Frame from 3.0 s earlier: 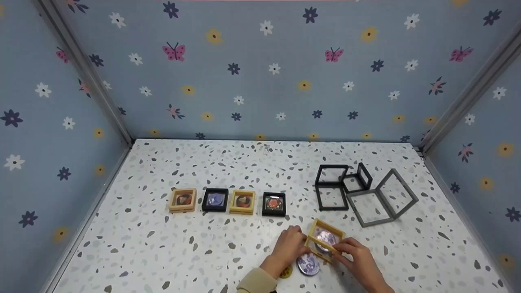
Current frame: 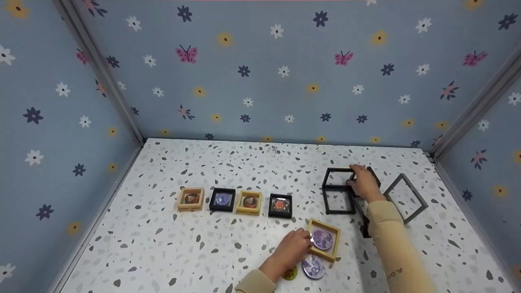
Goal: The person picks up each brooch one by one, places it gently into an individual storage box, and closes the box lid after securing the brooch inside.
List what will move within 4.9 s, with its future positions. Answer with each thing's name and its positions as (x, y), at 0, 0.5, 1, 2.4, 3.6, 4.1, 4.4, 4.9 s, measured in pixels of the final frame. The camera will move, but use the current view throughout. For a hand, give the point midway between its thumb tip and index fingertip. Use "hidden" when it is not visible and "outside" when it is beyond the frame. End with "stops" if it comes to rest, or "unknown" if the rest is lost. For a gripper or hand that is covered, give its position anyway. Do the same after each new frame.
large yellow box with purple brooch: hidden (316, 234) (313, 229) (314, 224) hidden hidden hidden (316, 209)
large black display box: (339, 191) (339, 195) (341, 203) (356, 229) (355, 255) (355, 261) stops
right hand: (344, 169) (345, 176) (351, 187) (368, 213) (371, 246) (372, 255) stops

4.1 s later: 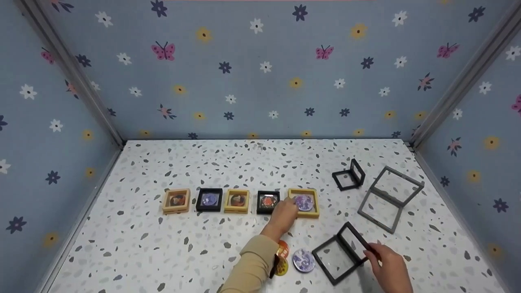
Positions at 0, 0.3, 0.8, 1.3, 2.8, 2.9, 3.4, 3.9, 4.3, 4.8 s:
round purple brooch: (304, 260) (304, 260) (304, 260) (304, 260) (304, 262) (305, 262) (320, 261) (333, 260) (337, 259) (338, 260)

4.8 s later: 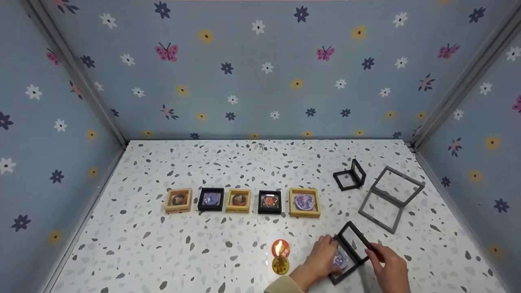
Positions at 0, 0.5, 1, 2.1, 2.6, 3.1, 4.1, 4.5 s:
left hand: (333, 254) (330, 252) (321, 257) (317, 254) (317, 255) (317, 254) (284, 253) (277, 260)
right hand: (361, 243) (361, 244) (359, 246) (335, 268) (328, 276) (328, 277) (318, 264) (318, 265)

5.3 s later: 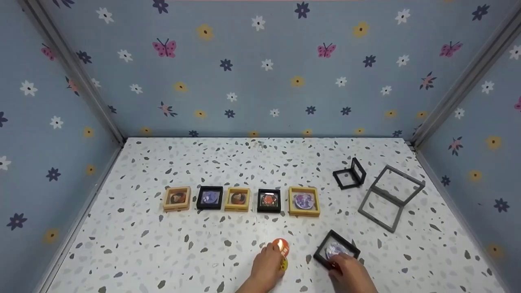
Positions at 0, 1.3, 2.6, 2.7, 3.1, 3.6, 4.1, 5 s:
large black display box: (336, 251) (344, 227) (340, 204) stops
round purple brooch: (336, 252) (344, 227) (340, 204) stops
round yellow brooch: (282, 265) (277, 259) (265, 258) (264, 259) (261, 260) (261, 262) stops
left hand: (274, 258) (272, 256) (263, 256) (261, 257) (258, 259) stops
right hand: (323, 265) (340, 238) (338, 211) (338, 211) (340, 208) (352, 182) (359, 167) (358, 168)

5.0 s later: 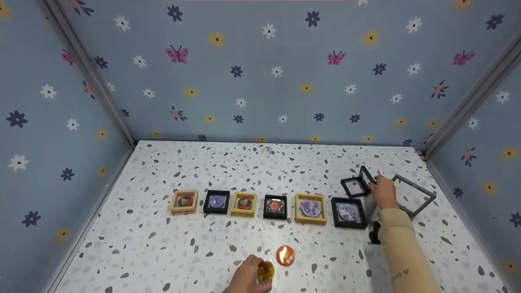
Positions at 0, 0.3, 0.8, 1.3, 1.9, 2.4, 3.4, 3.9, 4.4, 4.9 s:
small black display box: (359, 183) (360, 183) (364, 177) (360, 181) (347, 205) (336, 228) (320, 254) stops
round yellow brooch: (265, 272) (265, 272) (265, 273) (266, 272) (267, 270) (270, 269) (287, 267) (304, 264) (315, 261) (316, 261)
left hand: (263, 270) (262, 270) (263, 271) (264, 270) (265, 269) (267, 268) (285, 265) (299, 261) (307, 256) (307, 256)
right hand: (367, 176) (367, 177) (373, 170) (370, 175) (356, 197) (345, 220) (330, 246) stops

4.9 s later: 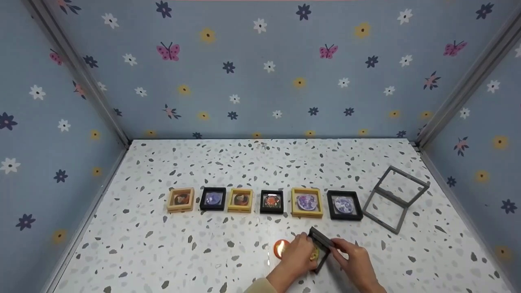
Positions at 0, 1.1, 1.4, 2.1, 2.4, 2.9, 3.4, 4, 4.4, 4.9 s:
left hand: (304, 249) (308, 248) (307, 249) (295, 253) (295, 253) (295, 253) (295, 253) (296, 253) (295, 252) (285, 246)
right hand: (324, 241) (324, 241) (324, 241) (323, 242) (321, 246) (315, 257) (311, 264) stops

